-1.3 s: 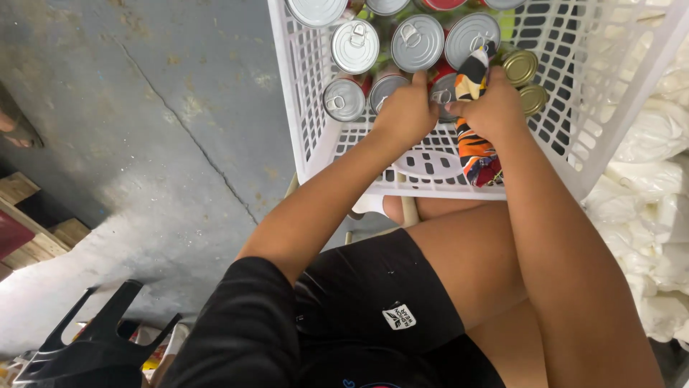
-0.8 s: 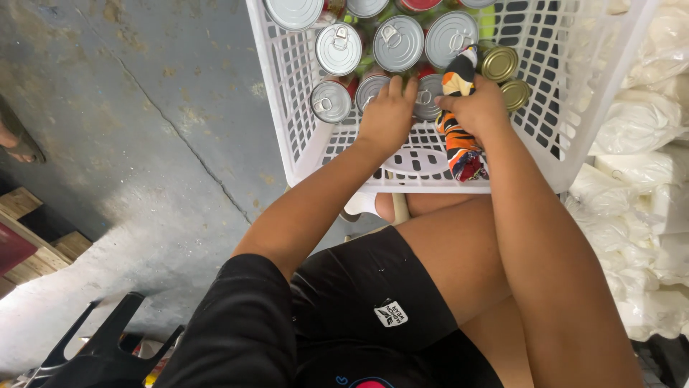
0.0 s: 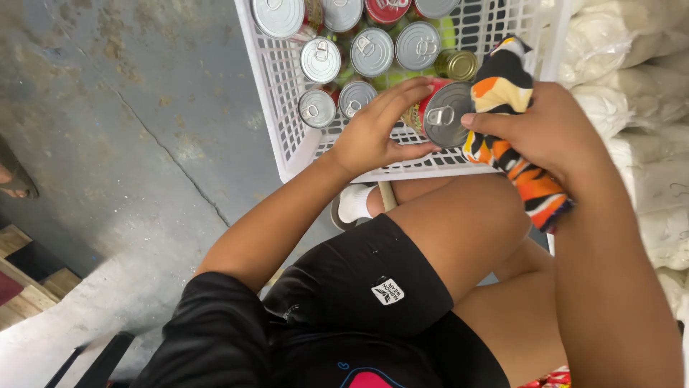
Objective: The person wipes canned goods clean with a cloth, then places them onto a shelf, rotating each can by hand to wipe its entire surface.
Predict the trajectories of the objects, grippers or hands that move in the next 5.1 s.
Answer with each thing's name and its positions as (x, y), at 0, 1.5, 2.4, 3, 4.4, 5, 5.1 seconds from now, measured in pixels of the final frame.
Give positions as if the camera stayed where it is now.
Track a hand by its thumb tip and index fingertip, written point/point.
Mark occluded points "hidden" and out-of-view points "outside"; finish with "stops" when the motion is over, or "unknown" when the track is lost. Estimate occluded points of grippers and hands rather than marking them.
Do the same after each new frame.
orange and black patterned cloth: (511, 124) (449, 45) outside outside outside outside outside
red can with red pull-tab lid: (388, 9) outside outside hidden outside outside outside
red can with silver pull-tab lid: (446, 113) (419, 122) stops
left hand: (435, 151)/(430, 87) (416, 34)/outside (537, 320)/(573, 189) outside outside outside outside
right hand: (467, 125)/(477, 112) (421, 13)/outside outside outside outside outside outside

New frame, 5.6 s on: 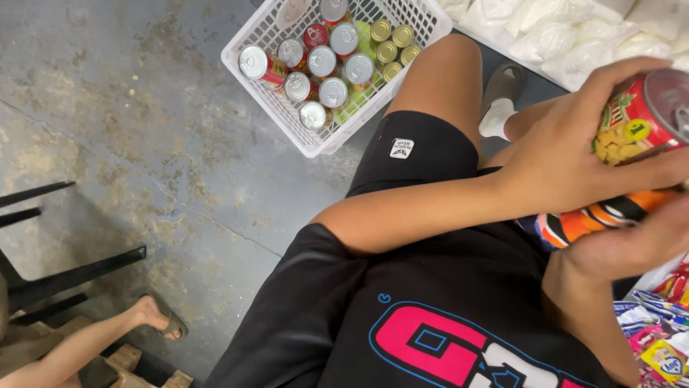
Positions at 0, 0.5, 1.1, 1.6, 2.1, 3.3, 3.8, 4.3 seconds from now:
orange and black patterned cloth: (598, 219) (611, 215) (623, 217) outside outside (570, 197) (662, 140) (663, 134)
red can with red pull-tab lid: (646, 119) (668, 129) (671, 137) (647, 146) (643, 156) (586, 114) (593, 114) (570, 121)
left hand: (686, 175)/(631, 82) (681, 195)/(649, 96) (686, 183)/(648, 89) (647, 140)/(634, 88) (629, 153)/(622, 96) (582, 102)/(574, 62) (587, 102)/(577, 68) (555, 104)/(552, 67)
right hand: outside/(663, 157) (688, 202)/outside outside (687, 217)/outside outside/(685, 168) (641, 141)/(603, 106) (617, 159)/outside (648, 157)/(662, 98)

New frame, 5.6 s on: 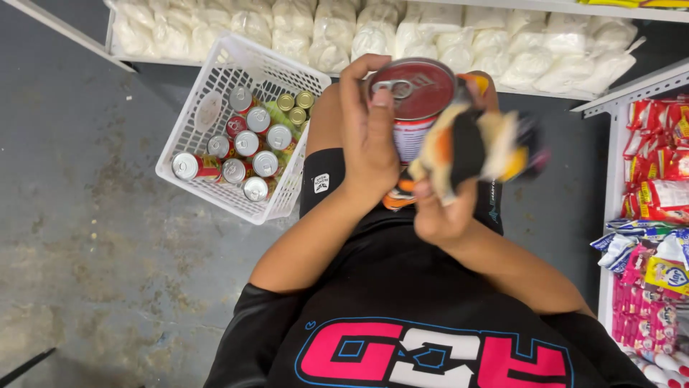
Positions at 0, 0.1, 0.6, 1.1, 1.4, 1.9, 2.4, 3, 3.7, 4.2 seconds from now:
orange and black patterned cloth: (468, 145) (477, 142) (482, 139) (485, 172) (534, 98) (502, 112) (497, 99) (484, 133) (468, 137) (479, 129)
red can with red pull-tab lid: (410, 103) (417, 107) (411, 101) (441, 89) (477, 120) (470, 131) (469, 129) (457, 120) (435, 111) (435, 110)
left hand: (387, 95)/(387, 69) (390, 101)/(387, 74) (384, 96)/(376, 58) (409, 86)/(404, 43) (458, 125)/(448, 71) (469, 160)/(450, 93) (460, 141)/(440, 90) (446, 124)/(415, 71) (423, 112)/(419, 72) (410, 98)/(415, 63)
right hand: (438, 163)/(461, 111) (424, 178)/(450, 109) (434, 172)/(461, 113) (420, 200)/(469, 128) (585, 116)/(523, 79) (533, 118)/(482, 107) (523, 83)/(475, 80) (508, 84)/(464, 78) (510, 128)/(471, 100) (488, 119)/(490, 91)

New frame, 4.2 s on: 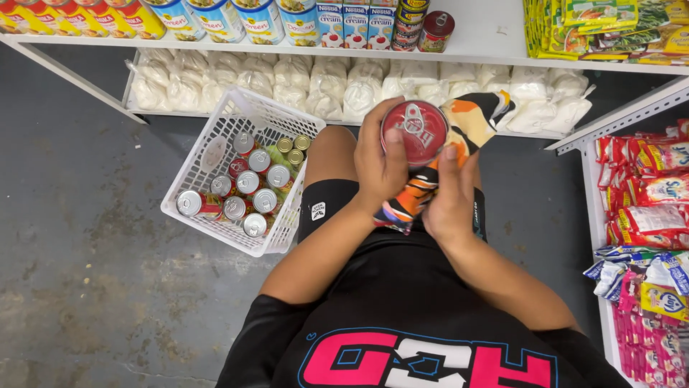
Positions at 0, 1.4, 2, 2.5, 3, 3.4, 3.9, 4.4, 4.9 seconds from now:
orange and black patterned cloth: (452, 151) (455, 124) (463, 139) (454, 136) (466, 136) (460, 145) (461, 142) (460, 134) (452, 142)
red can with red pull-tab lid: (413, 135) (422, 148) (435, 150) (417, 147) (434, 160) (426, 136) (415, 151) (426, 176) (419, 162)
left hand: (391, 126)/(394, 98) (417, 136)/(424, 114) (430, 140)/(418, 101) (398, 130)/(402, 106) (433, 141)/(424, 116) (423, 114)/(417, 97) (400, 121)/(417, 109) (415, 148)/(431, 135) (407, 137)/(431, 129)
right hand: (459, 141)/(459, 119) (473, 122)/(441, 116) (471, 120)/(446, 114) (474, 136)/(454, 124) (488, 132)/(465, 122) (478, 147)/(471, 125) (461, 154)/(461, 121) (483, 134)/(446, 121) (469, 123)/(438, 118)

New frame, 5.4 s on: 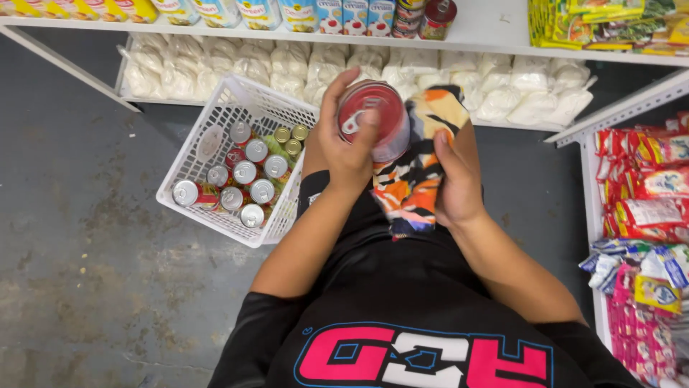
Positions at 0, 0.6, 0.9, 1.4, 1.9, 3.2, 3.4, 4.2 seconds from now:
orange and black patterned cloth: (422, 162) (463, 149) (458, 165) (472, 160) (470, 149) (465, 187) (465, 125) (452, 161)
red can with red pull-tab lid: (372, 119) (395, 119) (397, 120) (400, 139) (423, 162) (431, 167) (420, 157) (399, 158)
left hand: (387, 117)/(361, 79) (432, 142)/(382, 75) (443, 152)/(389, 83) (432, 162)/(388, 99) (448, 182)/(412, 115) (447, 209)/(440, 129) (439, 191)/(408, 120) (414, 193)/(393, 129)
right hand: (445, 128)/(439, 94) (489, 114)/(448, 106) (475, 121)/(445, 113) (476, 125)/(450, 117) (477, 126)/(445, 117) (450, 134)/(430, 129) (468, 124)/(455, 118) (457, 194)/(447, 175)

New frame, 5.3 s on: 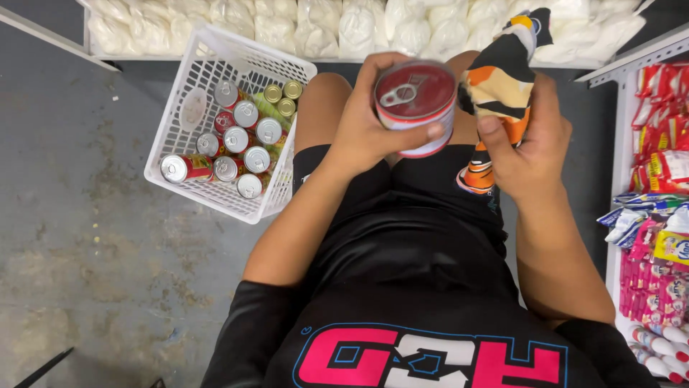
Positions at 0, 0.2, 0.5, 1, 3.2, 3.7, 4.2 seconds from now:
orange and black patterned cloth: (501, 97) (520, 70) (481, 63) (523, 1) hidden hidden hidden
red can with red pull-tab lid: (416, 102) (435, 46) outside outside hidden hidden hidden
left hand: (436, 135)/(411, 63) (468, 88)/(423, 13) (492, 22)/outside outside outside/(439, 10) outside/(438, 6) (359, 1)/(349, 0)
right hand: (483, 114)/(514, 81) (503, 76)/(563, 34) (447, 70)/outside (492, 3)/outside unknown

